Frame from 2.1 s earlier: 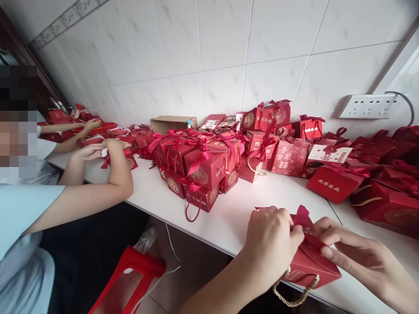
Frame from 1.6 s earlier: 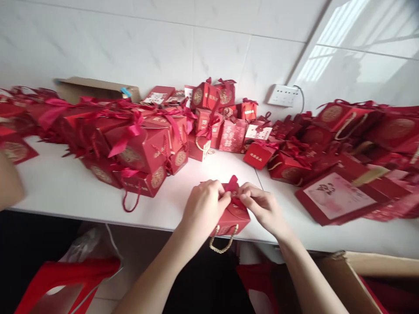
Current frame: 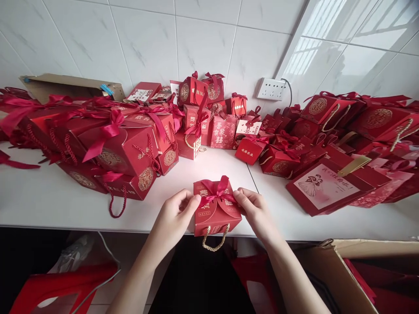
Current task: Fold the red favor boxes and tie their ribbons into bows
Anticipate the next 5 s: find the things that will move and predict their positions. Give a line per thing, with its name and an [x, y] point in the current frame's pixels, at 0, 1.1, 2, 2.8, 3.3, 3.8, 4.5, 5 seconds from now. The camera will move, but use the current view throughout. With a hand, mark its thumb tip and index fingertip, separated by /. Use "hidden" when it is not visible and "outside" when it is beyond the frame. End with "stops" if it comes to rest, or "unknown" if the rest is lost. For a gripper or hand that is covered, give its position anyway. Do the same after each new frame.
red favor box with gold rope handles: [216, 207] [203, 210] [210, 215] [213, 223] [217, 228] [223, 227] [229, 233] [238, 230]
left hand: [200, 195]/[192, 211] [176, 198]/[165, 181] [191, 212]/[186, 209] [168, 216]/[166, 229] [197, 217]/[195, 218] [235, 268]/[246, 262] [251, 287]/[264, 297] [202, 200]/[201, 202]
right hand: [233, 190]/[244, 207] [255, 196]/[238, 200] [218, 246]/[242, 193] [224, 254]/[235, 195] [226, 259]/[238, 199] [228, 257]/[247, 201] [235, 265]/[259, 203] [245, 258]/[269, 202]

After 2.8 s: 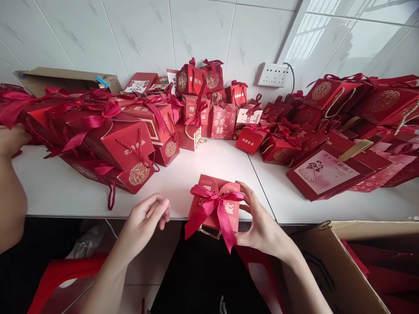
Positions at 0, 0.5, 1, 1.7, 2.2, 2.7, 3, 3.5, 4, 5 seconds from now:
red favor box with gold rope handles: [215, 208] [218, 212] [223, 210] [229, 215] [238, 213] [280, 181] [291, 188] [280, 191] [265, 207] outside
left hand: [172, 202]/[170, 214] [199, 201]/[197, 202] [235, 243]/[245, 238] [250, 259]/[262, 264] [203, 186]/[202, 188] [217, 217]/[236, 194] [208, 211]/[234, 194] [212, 212]/[235, 196] [244, 177]/[242, 173] [286, 203]/[281, 189]
right hand: [225, 235]/[235, 182] [227, 239]/[238, 185] [229, 237]/[246, 186] [235, 243]/[258, 187] [245, 238]/[267, 186] [297, 213]/[295, 180] [335, 208]/[283, 184] [284, 226]/[316, 183] [270, 233]/[321, 188] outside

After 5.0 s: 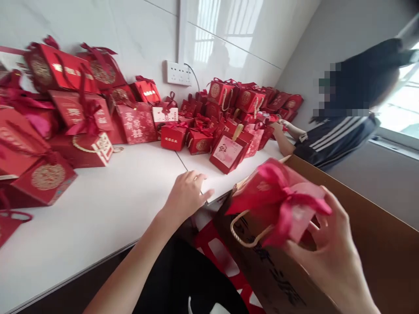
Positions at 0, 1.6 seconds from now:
red favor box with gold rope handles: [278, 202] [268, 221]
left hand: [207, 189]/[203, 178] [194, 198]/[214, 187]
right hand: [280, 232]/[314, 189] [269, 222]/[277, 209]

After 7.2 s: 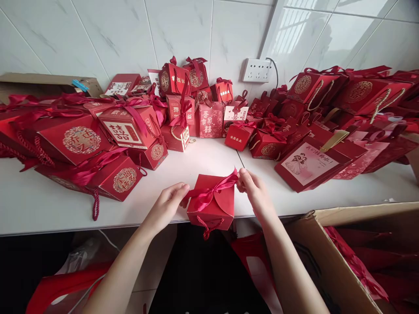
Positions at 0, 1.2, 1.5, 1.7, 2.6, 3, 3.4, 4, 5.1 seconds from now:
red favor box with red rope handles: [212, 201] [212, 200] [214, 206] [214, 206] [216, 200] [214, 204] [210, 204] [209, 204] [204, 208]
left hand: [189, 187]/[184, 203] [189, 29]/[222, 69] outside/[104, 90] [192, 134]/[184, 153] [210, 178]/[210, 182] [206, 183]/[206, 183] [193, 164]/[194, 170] [188, 148]/[185, 155] [171, 138]/[164, 124]
right hand: [239, 169]/[239, 187] [223, 44]/[236, 88] unknown

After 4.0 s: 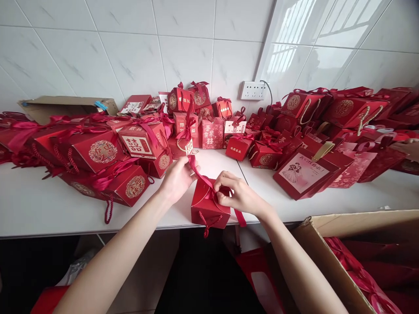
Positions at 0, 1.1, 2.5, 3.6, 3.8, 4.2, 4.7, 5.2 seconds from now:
red favor box with red rope handles: [211, 204] [207, 205] [214, 207] [199, 208] [198, 209] [201, 208] [204, 207] [201, 209]
left hand: [193, 157]/[191, 162] [181, 148]/[175, 138] [169, 140]/[166, 123] [169, 133]/[173, 133] [162, 131]/[169, 131] [156, 131]/[158, 131] [147, 141]/[142, 146] [131, 133]/[127, 149]
right hand: [221, 195]/[218, 197] [212, 191]/[212, 192] [232, 171]/[238, 177] [241, 148]/[246, 131] [241, 146]/[246, 129] [246, 157]/[242, 162] [233, 198]/[234, 199] [243, 194]/[242, 199]

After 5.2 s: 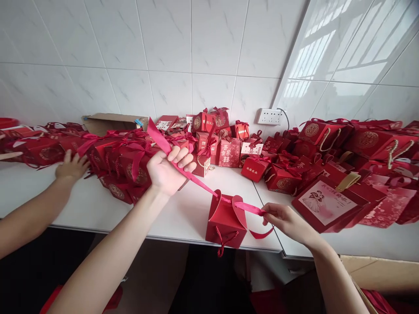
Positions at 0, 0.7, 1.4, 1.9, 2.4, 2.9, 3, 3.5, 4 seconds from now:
left hand: [174, 150]/[168, 162] [173, 148]/[170, 162] [226, 134]/[225, 147] [234, 137]/[233, 143] [239, 141]/[234, 151] [233, 134]/[234, 143] [233, 134]/[232, 146] [235, 146]/[234, 158] [240, 166]/[242, 174]
right hand: [262, 215]/[261, 221] [305, 193]/[302, 196] [249, 145]/[248, 160] [249, 138]/[249, 144] [231, 144]/[243, 140] [232, 157]/[238, 162] [230, 167]/[230, 166] [228, 169]/[235, 167] [246, 164]/[234, 157]

